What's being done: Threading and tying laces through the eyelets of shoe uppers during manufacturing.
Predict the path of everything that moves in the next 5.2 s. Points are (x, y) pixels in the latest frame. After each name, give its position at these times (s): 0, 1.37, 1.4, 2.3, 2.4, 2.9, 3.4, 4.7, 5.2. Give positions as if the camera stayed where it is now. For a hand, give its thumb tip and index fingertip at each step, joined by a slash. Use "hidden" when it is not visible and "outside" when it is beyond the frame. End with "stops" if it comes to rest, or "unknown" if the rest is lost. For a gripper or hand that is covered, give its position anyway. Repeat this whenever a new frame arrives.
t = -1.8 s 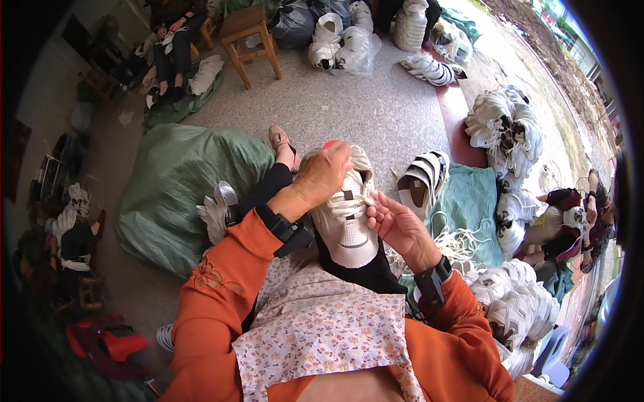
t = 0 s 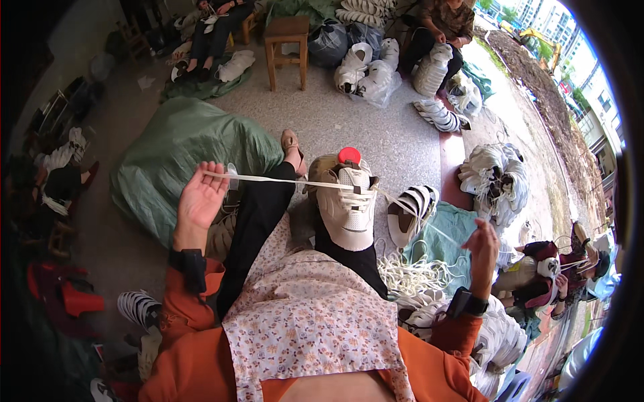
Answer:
white flat shoelace: (347, 193) (338, 198) (338, 198) (352, 202) (352, 203) (352, 206) (356, 199) stops
left hand: (198, 166)/(204, 164) (329, 194)/(328, 203) (330, 194)/(328, 203) (330, 200)/(332, 188) (332, 199)/(332, 187) (333, 197)/(332, 187) (347, 200)/(339, 195) (337, 196)/(334, 196) (334, 185)/(335, 184)
right hand: (486, 224)/(476, 221) (344, 197)/(347, 196) (344, 197)/(347, 196) (345, 191)/(340, 187) (344, 194)/(340, 189) (343, 195)/(341, 191) (368, 143)/(360, 151) (448, 156)/(440, 150) (376, 202)/(376, 193)

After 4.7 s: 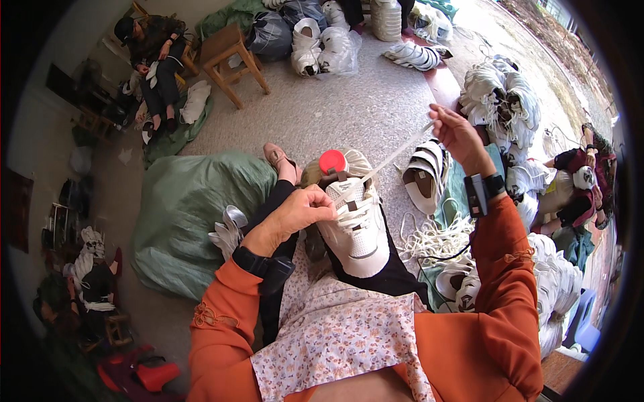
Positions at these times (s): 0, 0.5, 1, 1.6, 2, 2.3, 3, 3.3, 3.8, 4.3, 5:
white shoe upper being laced: (354, 229) (354, 229) (354, 228) (352, 230) (353, 230) (355, 228) (361, 232) (359, 231) (370, 234) (369, 231) (378, 234)
left hand: (334, 214)/(331, 215) (326, 205)/(328, 201) (333, 219)/(328, 214) (312, 183)/(316, 181) (335, 207)/(333, 201) (336, 208)/(334, 204) (349, 199)/(353, 183) (349, 179)/(358, 184) (353, 178)/(367, 187) (350, 189)/(352, 171) (321, 167)/(344, 158)
right hand: (442, 109)/(431, 105) (379, 202)/(376, 192) (374, 201)/(376, 196) (379, 180)/(387, 180) (379, 194)/(382, 210) (388, 183)/(393, 195) (334, 176)/(327, 181) (348, 126)/(353, 130) (354, 156)/(353, 177) (365, 132)/(353, 143) (364, 186)/(352, 189)

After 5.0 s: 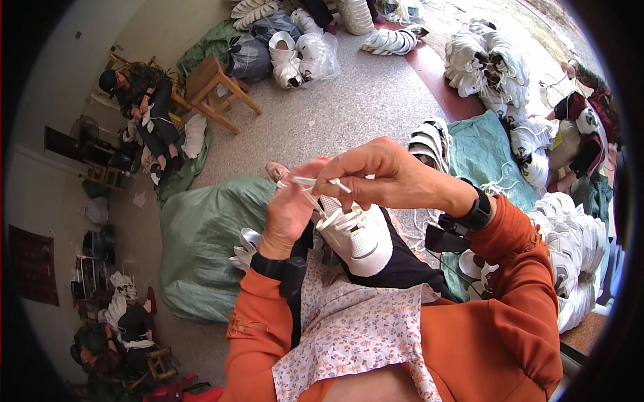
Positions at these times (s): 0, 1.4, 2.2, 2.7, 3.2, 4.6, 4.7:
white flat shoelace: (334, 209) (358, 205) (358, 204) (356, 202) (344, 201) stops
left hand: (302, 179)/(324, 165) (351, 191)/(353, 187) (352, 193)/(352, 184) (330, 190)/(328, 189) (310, 200)/(305, 201) (313, 188)/(311, 189) (311, 186)/(309, 188)
right hand: (332, 191)/(325, 196) (373, 190)/(376, 203) (369, 186)/(366, 195) (380, 168)/(374, 186) (374, 183)/(368, 180) (372, 191)/(365, 181) (373, 193)/(364, 183)

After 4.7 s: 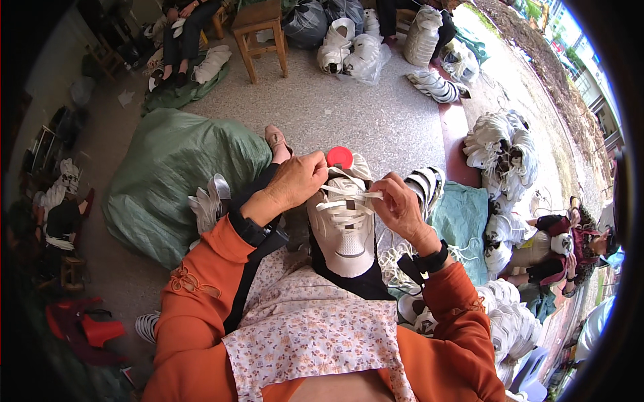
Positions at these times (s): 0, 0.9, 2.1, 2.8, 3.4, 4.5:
white flat shoelace: (348, 201) (354, 210) (351, 200) (344, 201) (329, 204) (319, 215)
left hand: (325, 167)/(320, 168) (366, 189)/(364, 187) (316, 175)/(310, 197) (305, 187)/(317, 201) (291, 179)/(307, 185) (271, 183)/(287, 194)
right hand: (377, 203)/(374, 191) (382, 201)/(383, 196) (387, 183)/(386, 191) (353, 188)/(350, 182) (336, 200)/(338, 193) (336, 208)/(335, 204)

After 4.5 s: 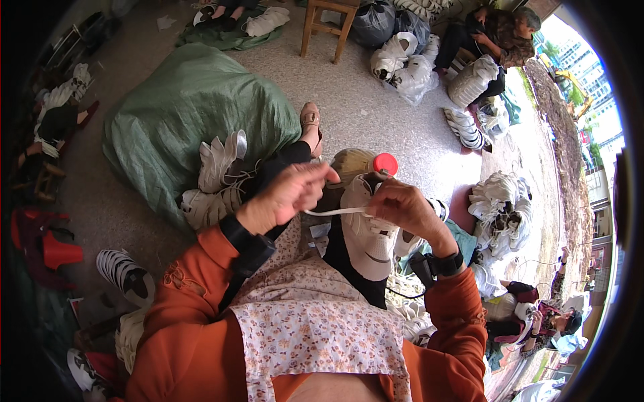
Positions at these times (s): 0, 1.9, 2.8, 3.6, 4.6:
white flat shoelace: (357, 212) (384, 208) (379, 204) (387, 209) (382, 209)
left hand: (322, 163)/(332, 180) (359, 206)/(355, 201) (367, 202)/(359, 195) (366, 199)/(363, 198) (355, 205)/(358, 196)
right hand: (374, 210)/(374, 206) (397, 177)/(395, 177) (420, 168)/(419, 169) (425, 210)/(419, 197) (409, 216)/(405, 209)

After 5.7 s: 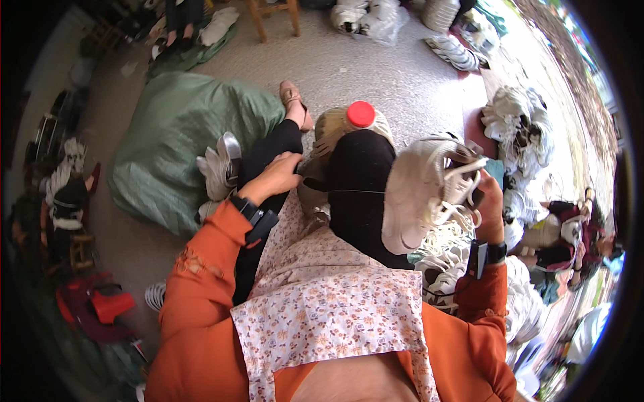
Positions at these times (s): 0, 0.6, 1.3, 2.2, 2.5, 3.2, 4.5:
white shoe upper being laced: (428, 193) (450, 210) (518, 149) (370, 213) (385, 228) (386, 243) (390, 223)
white flat shoelace: (455, 196) (474, 220) (464, 134) (338, 264) (340, 250) (340, 265) (337, 260)
second white shoe upper: (314, 201) (327, 197) (335, 255) (407, 267) hidden hidden hidden
left hand: (299, 180)/(303, 158) (324, 198)/(323, 188) (321, 240)/(320, 228) (334, 242)/(349, 159) (326, 186)/(340, 144) (351, 217)/(374, 183) (368, 168)/(386, 147)
right hand: (482, 179)/(455, 159) (501, 202)/(486, 196) (554, 178)/(536, 141) (392, 255)/(380, 228) (422, 207)/(386, 210) (415, 192)/(382, 209) (444, 167)/(406, 170)

